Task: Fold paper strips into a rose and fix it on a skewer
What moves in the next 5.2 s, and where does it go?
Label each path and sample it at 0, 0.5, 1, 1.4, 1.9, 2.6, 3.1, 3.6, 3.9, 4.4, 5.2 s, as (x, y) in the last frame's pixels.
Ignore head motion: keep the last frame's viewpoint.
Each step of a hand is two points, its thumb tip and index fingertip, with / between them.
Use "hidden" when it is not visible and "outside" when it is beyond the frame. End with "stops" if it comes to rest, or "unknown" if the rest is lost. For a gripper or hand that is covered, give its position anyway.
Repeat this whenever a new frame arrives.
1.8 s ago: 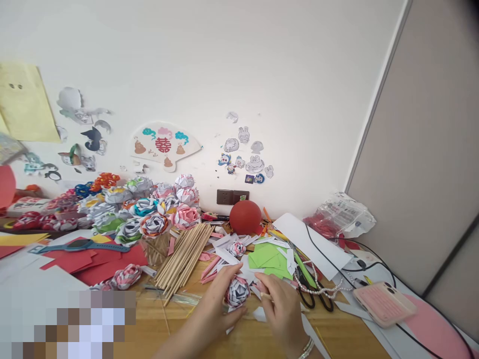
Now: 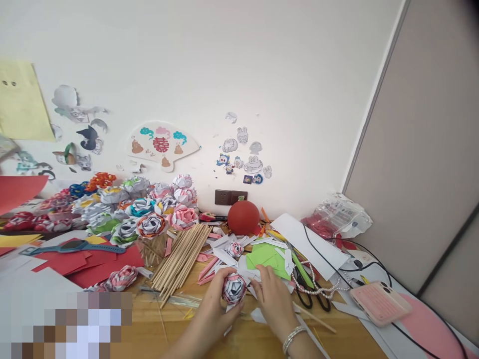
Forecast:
wooden skewer: (314, 318) (320, 339) stops
right hand: (255, 278)/(257, 268) (247, 280)/(250, 290) (250, 284)/(248, 295) (249, 284)/(247, 290) (248, 285)/(247, 293) (252, 283)/(250, 292) (255, 286)/(246, 291) (254, 289)/(245, 289) (254, 284)/(248, 284) (254, 285)/(245, 289) (255, 285)/(246, 281)

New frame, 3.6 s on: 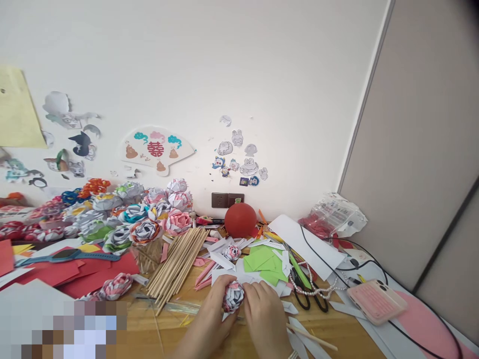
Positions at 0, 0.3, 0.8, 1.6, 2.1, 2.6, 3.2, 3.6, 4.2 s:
left hand: (230, 307)/(238, 282) (229, 306)/(237, 281) (229, 310)/(238, 283) (237, 304)/(232, 277) stops
right hand: (251, 292)/(241, 293) (250, 287)/(245, 287) (250, 288)/(241, 293) (252, 288)/(243, 284) (240, 295)/(239, 298) (242, 295)/(245, 302) (238, 298)/(243, 305) stops

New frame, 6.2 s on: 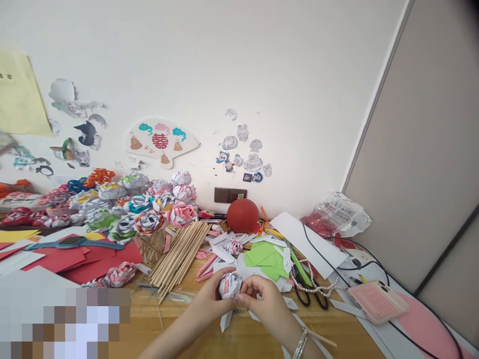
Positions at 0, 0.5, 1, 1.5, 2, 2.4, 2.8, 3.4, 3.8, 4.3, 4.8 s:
patterned white and pink paper rose: (230, 286) (230, 286) (230, 284) (234, 277) stops
left hand: (233, 301)/(235, 271) (235, 301)/(236, 271) (240, 297)/(237, 269) (242, 290)/(239, 264) (244, 291)/(241, 265) (241, 293)/(238, 264) (242, 295)/(237, 266) (243, 297)/(238, 268) (243, 299)/(240, 269) (241, 296)/(238, 267) (243, 295)/(238, 267)
right hand: (240, 297)/(241, 298) (240, 298)/(242, 297) (238, 290)/(242, 292) (245, 285)/(239, 279) (247, 287)/(241, 290) (245, 287)/(244, 293) (240, 290)/(243, 292) (239, 291)/(245, 295) (241, 286)/(245, 296) (244, 285)/(244, 294) (238, 289)/(244, 295)

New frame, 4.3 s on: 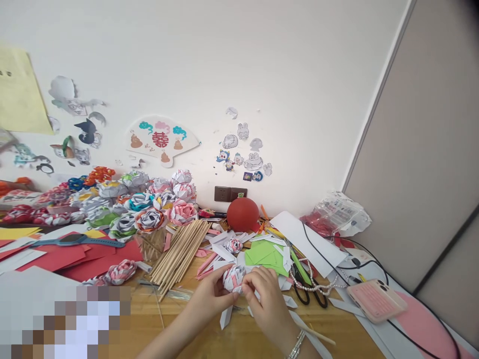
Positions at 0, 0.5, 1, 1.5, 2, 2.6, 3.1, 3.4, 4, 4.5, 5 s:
left hand: (241, 294)/(238, 266) (243, 293)/(238, 265) (243, 292)/(239, 265) (243, 290)/(240, 266) (244, 291)/(240, 266) (239, 287)/(238, 267) (240, 288)/(236, 264) (242, 286)/(242, 269) (240, 280)/(238, 260) (237, 284)/(225, 265) (239, 286)/(227, 263)
right hand: (244, 284)/(244, 292) (238, 287)/(243, 293) (243, 283)/(243, 292) (243, 285)/(241, 290) (244, 288)/(242, 290) (243, 289)/(240, 294) (242, 286)/(241, 293) (246, 288)/(239, 293) (244, 292)/(241, 272) (246, 286)/(241, 275) (248, 285)/(240, 281)

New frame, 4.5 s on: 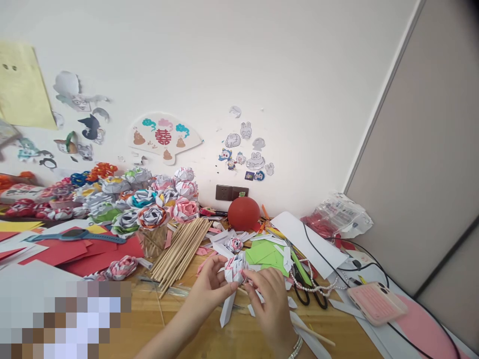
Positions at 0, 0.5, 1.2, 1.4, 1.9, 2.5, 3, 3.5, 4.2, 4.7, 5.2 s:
right hand: (247, 285)/(242, 274) (249, 285)/(241, 280) (249, 285)/(241, 285) (249, 288)/(238, 284) (244, 294)/(234, 272) (247, 283)/(243, 286) stops

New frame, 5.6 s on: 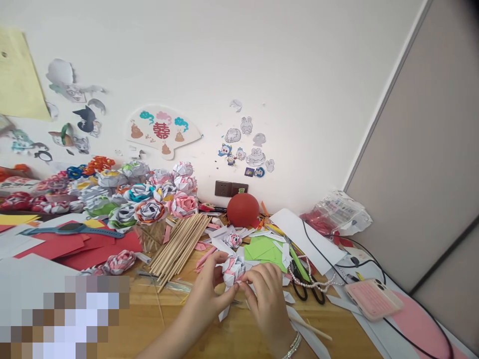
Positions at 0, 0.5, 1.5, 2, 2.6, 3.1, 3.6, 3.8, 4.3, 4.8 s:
left hand: (237, 282)/(231, 261) (232, 267)/(230, 252) (240, 280)/(231, 260) (237, 279)/(230, 258) stops
right hand: (244, 280)/(243, 285) (258, 274)/(250, 275) (250, 278)/(245, 282) (248, 280)/(245, 282) (247, 279)/(242, 273) (247, 279)/(243, 282) (246, 283)/(240, 288) (247, 282)/(242, 289) (247, 278)/(245, 285) (245, 278)/(244, 281)

